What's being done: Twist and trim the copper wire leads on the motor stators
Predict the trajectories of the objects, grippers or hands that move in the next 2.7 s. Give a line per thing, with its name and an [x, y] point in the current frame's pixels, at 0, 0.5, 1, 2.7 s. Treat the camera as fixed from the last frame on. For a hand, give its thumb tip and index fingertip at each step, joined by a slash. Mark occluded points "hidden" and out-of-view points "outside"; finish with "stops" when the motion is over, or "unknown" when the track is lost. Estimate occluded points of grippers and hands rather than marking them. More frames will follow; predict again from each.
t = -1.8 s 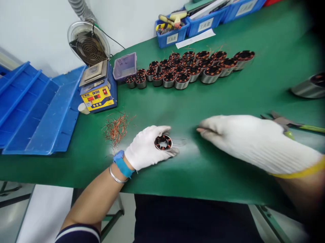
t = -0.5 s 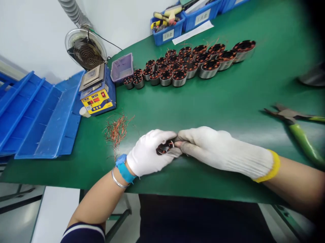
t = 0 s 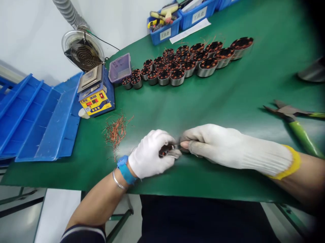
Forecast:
copper-wound motor stator: [166, 150] [171, 150] [168, 149] [171, 159]
left hand: [176, 153]/[176, 146] [175, 151]/[175, 150] [179, 169]/[175, 134] [157, 141]/[157, 153]
right hand: [180, 143]/[191, 152] [181, 138]/[176, 128] [171, 153]/[184, 159] [177, 152]/[190, 162]

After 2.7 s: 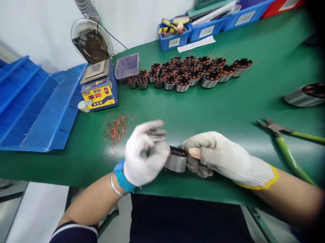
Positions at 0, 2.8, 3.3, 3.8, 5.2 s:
green-handled cutting pliers: [277, 131] [195, 134] [186, 140] [176, 147] hidden
copper-wound motor stator: [176, 159] [156, 135] [159, 137] [297, 106] [297, 106]
left hand: [166, 141]/[160, 154] [163, 136]/[162, 140] [164, 138]/[164, 140] [143, 118]/[146, 117] [250, 141]/[223, 111]
right hand: [184, 153]/[192, 164] [206, 150]/[194, 131] unknown

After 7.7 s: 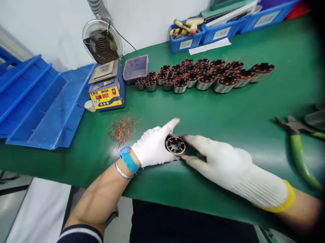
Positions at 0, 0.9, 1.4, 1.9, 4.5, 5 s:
copper-wound motor stator: [175, 145] [181, 150] [182, 149] [193, 152] [165, 138] [164, 138]
left hand: [181, 156]/[178, 119] [182, 153]/[186, 149] [184, 158]/[187, 142] [194, 150]/[190, 143] [171, 138]/[170, 141] [169, 138]/[171, 142]

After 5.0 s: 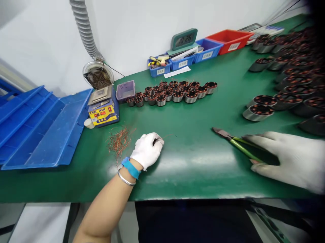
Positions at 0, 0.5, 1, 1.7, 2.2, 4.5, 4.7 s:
green-handled cutting pliers: hidden hidden [178, 150] [176, 151] [259, 126] stops
copper-wound motor stator: [156, 142] [157, 142] [157, 143] [154, 150] [226, 112] [244, 107] [244, 107]
copper-wound motor stator: [131, 101] [131, 101] [131, 101] [131, 101] [131, 101] [169, 148] [171, 148]
left hand: [159, 141]/[162, 145] [163, 141]/[165, 144] [164, 142]/[165, 145] [146, 123]/[148, 129] [150, 123]/[150, 127] [176, 150]/[165, 139] [186, 157]/[161, 129]

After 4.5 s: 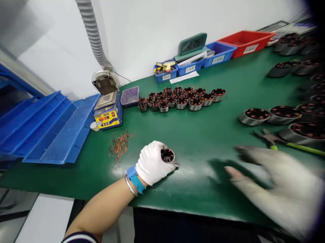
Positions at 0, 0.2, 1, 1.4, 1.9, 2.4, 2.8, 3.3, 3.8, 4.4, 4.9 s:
left hand: [174, 159]/[163, 147] [182, 167]/[160, 136] [179, 163]/[159, 130] [179, 164]/[161, 130] [176, 164]/[169, 134] [174, 163]/[167, 133] [172, 166]/[169, 140] [174, 161]/[175, 153] [173, 162]/[175, 159] [173, 161]/[174, 156] [158, 134]/[165, 136]

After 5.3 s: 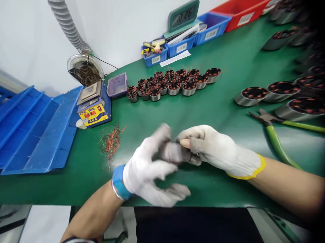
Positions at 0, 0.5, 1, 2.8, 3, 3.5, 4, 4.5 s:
green-handled cutting pliers: [267, 119] [267, 119] [267, 119] hidden [256, 117] [177, 151] [172, 151] [201, 156]
copper-wound motor stator: [174, 152] [163, 140] [164, 142] [148, 142] [149, 142] [150, 142] [150, 143] [145, 154]
left hand: [184, 181]/[168, 167] [174, 162]/[168, 139] [166, 145]/[168, 145] [157, 144]/[158, 148] [156, 143]/[159, 146] [158, 142]/[160, 144] [157, 144]/[158, 144] [138, 123]/[139, 124]

